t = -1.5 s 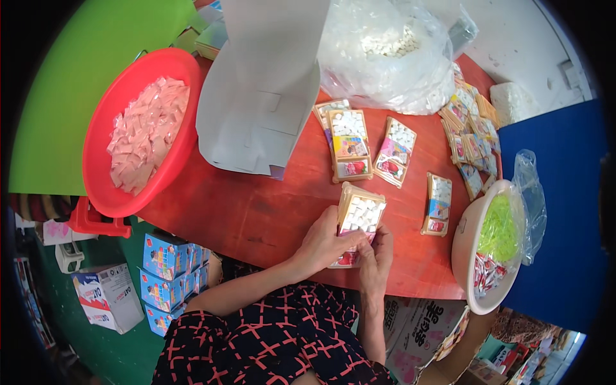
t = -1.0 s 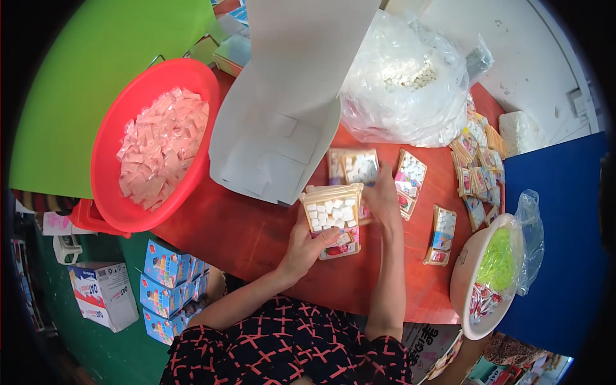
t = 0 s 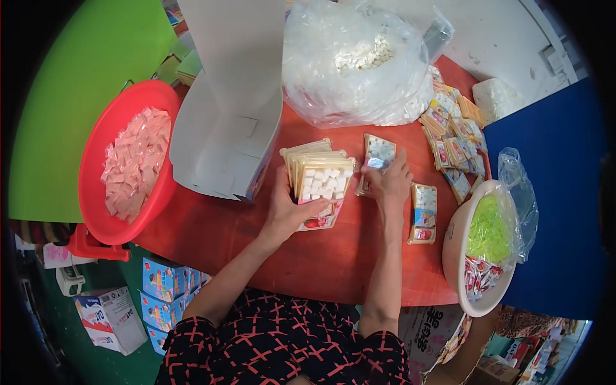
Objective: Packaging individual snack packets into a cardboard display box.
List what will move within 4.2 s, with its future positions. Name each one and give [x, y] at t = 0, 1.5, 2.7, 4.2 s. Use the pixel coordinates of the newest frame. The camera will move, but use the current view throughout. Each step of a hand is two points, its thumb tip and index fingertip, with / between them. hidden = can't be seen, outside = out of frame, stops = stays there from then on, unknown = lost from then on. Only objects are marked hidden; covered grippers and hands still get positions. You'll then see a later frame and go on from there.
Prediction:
cardboard display box: [226, 140] [226, 140] [319, 201] [312, 189]
snack packet stack, pink-label top: [321, 191] [346, 211] [317, 157] [309, 177]
left hand: [328, 204]/[308, 166] [337, 255]/[321, 196] [325, 238]/[322, 204] [313, 224]/[308, 203]
right hand: [372, 165]/[403, 147] [326, 244]/[331, 219] [326, 196]/[322, 163] [319, 194]/[313, 189]

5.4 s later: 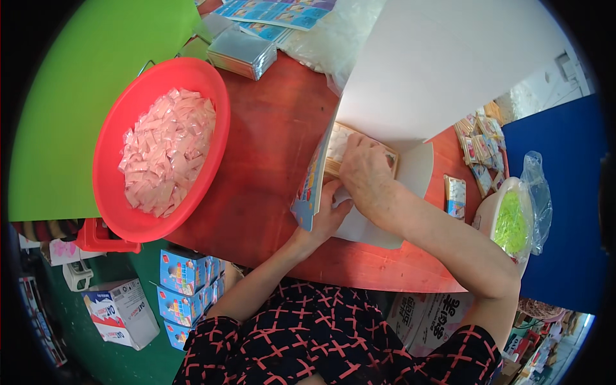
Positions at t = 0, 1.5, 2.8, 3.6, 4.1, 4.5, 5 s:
cardboard display box: [364, 183] [285, 120] [312, 131] stops
snack packet stack, pink-label top: [358, 156] [298, 112] stops
blue-label snack packet: [455, 198] [455, 198] [455, 198] [392, 196] [442, 203] hidden hidden
snack packet stack, blue-label top: hidden hidden [360, 205] [362, 205] [370, 189] [379, 195] [369, 205]
yellow-label snack packet: hidden hidden [406, 191] [400, 195] [405, 215] hidden hidden
yellow-label snack packet: hidden hidden [473, 175] [473, 175] [473, 175] [469, 171] [451, 198]
left hand: [352, 202]/[345, 184] [299, 164]/[302, 143] [361, 243]/[363, 224] [360, 211]/[345, 177] [370, 193]/[363, 176] [382, 194]/[375, 172] [370, 206]/[364, 179]
right hand: [370, 180]/[371, 156] [405, 147]/[426, 125] [390, 224]/[415, 197] [393, 204]/[413, 186] [432, 208]/[429, 197] [439, 151]/[457, 138] [430, 189]/[454, 166]

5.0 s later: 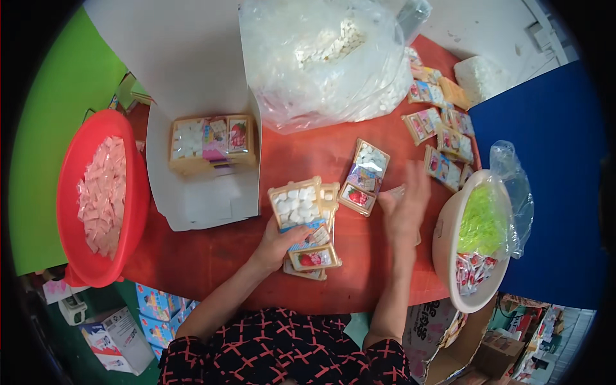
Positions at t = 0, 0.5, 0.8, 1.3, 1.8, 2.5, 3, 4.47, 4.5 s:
cardboard display box: [204, 168] [204, 168] [204, 168] [204, 168] [204, 168] [204, 168] [204, 168] [263, 197] [262, 198]
snack packet stack, pink-label top: [212, 141] [212, 141] [212, 141] [212, 141] [212, 141] [212, 141] [212, 141] [265, 169] [264, 170]
snack packet stack, blue-label top: [304, 226] [305, 213] [325, 192] [324, 218] [323, 246] [342, 244] [390, 224] [358, 205] [357, 206]
yellow-label snack packet: [399, 207] [388, 184] [359, 181] hidden hidden hidden hidden hidden hidden
left hand: [303, 228]/[298, 197] [306, 212]/[308, 188] [328, 189]/[330, 170] [311, 245]/[306, 188] [324, 278]/[288, 201] [337, 271]/[315, 224] [272, 229]/[246, 205] [283, 207]/[264, 181] [283, 211]/[264, 185]
right hand: [377, 197]/[403, 167] [385, 185]/[392, 173] [350, 181]/[359, 165] [342, 253]/[353, 194] [307, 279]/[330, 219] [326, 273]/[333, 239] [371, 282]/[378, 228] [406, 259]/[366, 199] [406, 259]/[365, 199]

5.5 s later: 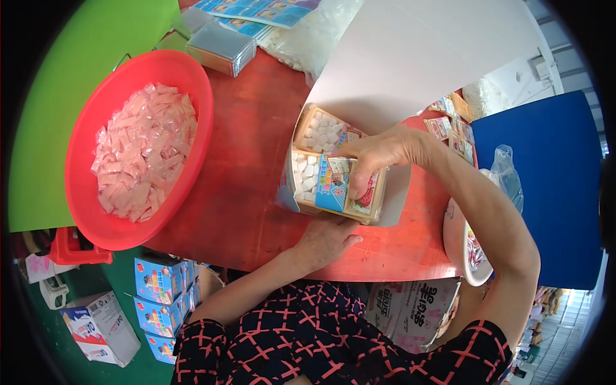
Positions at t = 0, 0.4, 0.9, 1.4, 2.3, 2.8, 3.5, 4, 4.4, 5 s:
cardboard display box: [344, 164] [341, 169] [337, 171] [336, 169] [336, 169] [336, 169] [336, 169] [336, 169] [330, 167] [329, 165]
snack packet stack, blue-label top: [337, 185] [331, 185] [320, 183] [319, 189] [313, 191] [319, 191] [319, 189] [309, 187] [313, 191] [317, 191]
left hand: [356, 241]/[361, 215] [360, 257]/[365, 222] [353, 254]/[351, 224] [340, 213]/[345, 184] [327, 185]/[329, 168] [302, 237]/[289, 210] [333, 213]/[335, 176] [330, 204]/[326, 164] [328, 205]/[326, 168] [321, 185]/[318, 160]
right hand: [352, 198]/[343, 189] [352, 200]/[330, 177] [335, 201]/[327, 172] [335, 205]/[335, 190] [343, 198]/[340, 189] [343, 195]/[331, 185] [339, 201]/[335, 189] [343, 198]/[339, 177] [365, 161]/[347, 141] [353, 157]/[326, 141]

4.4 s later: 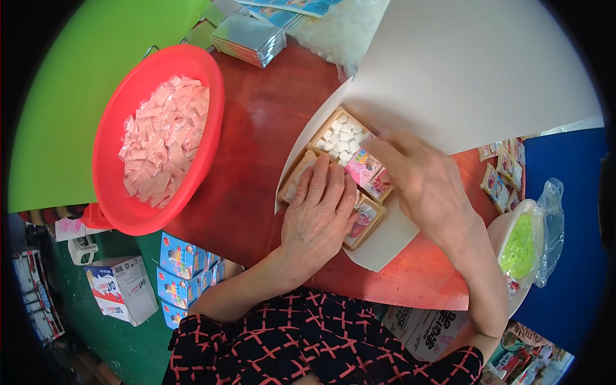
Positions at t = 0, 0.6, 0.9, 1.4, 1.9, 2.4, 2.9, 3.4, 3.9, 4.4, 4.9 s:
cardboard display box: [351, 178] [349, 176] [348, 180] [353, 177] [320, 152] [283, 134] stops
snack packet stack, pink-label top: [356, 154] [353, 150] [352, 151] [358, 154] [300, 110] stops
snack packet stack, blue-label top: [332, 200] [336, 201] [333, 203] [335, 202] [312, 190] [280, 161] stops
blue-label snack packet: [495, 188] [495, 188] [495, 188] [495, 188] [495, 188] [495, 188] [446, 198] [410, 225] stops
yellow-label snack packets: hidden [511, 170] [511, 170] [511, 170] [511, 170] [511, 170] [473, 162] [453, 188] stops
pink-label snack packet: [489, 144] [489, 144] [489, 144] [489, 144] [489, 144] [489, 144] [444, 141] stops
empty orange plastic trays: hidden hidden hidden [518, 122] [518, 122] [518, 122] [518, 122] [515, 120] [499, 120] [498, 81] [502, 120]
left hand: [347, 217]/[348, 178] [341, 196]/[340, 168] [343, 198]/[342, 178] [352, 196]/[356, 153] [319, 171]/[314, 124] [329, 229]/[332, 211] [425, 167]/[428, 138] [423, 179]/[431, 158] [418, 180]/[426, 168] [419, 188]/[427, 178] [422, 179]/[428, 172]
right hand: [389, 178]/[370, 152] [380, 168]/[351, 148] [376, 170]/[348, 147] [378, 183]/[350, 151] [376, 166]/[422, 119] [465, 137]/[485, 138] [463, 165]/[481, 164] [509, 121]/[522, 127] [498, 118]/[507, 123] [487, 81]/[497, 78] [492, 129]/[502, 126]

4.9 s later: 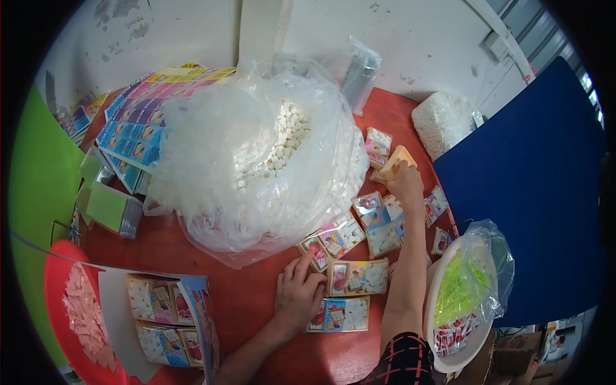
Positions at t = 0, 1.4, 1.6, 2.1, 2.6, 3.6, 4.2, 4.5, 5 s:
yellow-label snack packets: [358, 277] [358, 277] [358, 277] [358, 277] [328, 293] [305, 368] [272, 350] [264, 352] [268, 368]
pink-label snack packet: [332, 241] [332, 241] [332, 241] [332, 241] [332, 241] [332, 241] [332, 241] [309, 251] [323, 288]
empty orange plastic trays: [398, 164] [375, 135] stops
pink-label snack packet: hidden [369, 240] [369, 240] [369, 240] [369, 240] outside hidden hidden hidden
left hand: [319, 287]/[322, 280] [319, 287]/[321, 269] [324, 284]/[324, 265] [303, 320]/[304, 306] [320, 309]/[322, 285] [304, 373]/[291, 358] [280, 360]/[266, 329] [268, 362]/[258, 330] [272, 379]/[263, 341]
right hand: [390, 178]/[401, 167] [414, 197]/[427, 201] [399, 196]/[412, 206] [368, 313]/[381, 297] [360, 323]/[375, 307] [335, 384]/[351, 363] [314, 303]/[335, 271] [329, 255]/[352, 222] [335, 296]/[313, 274]

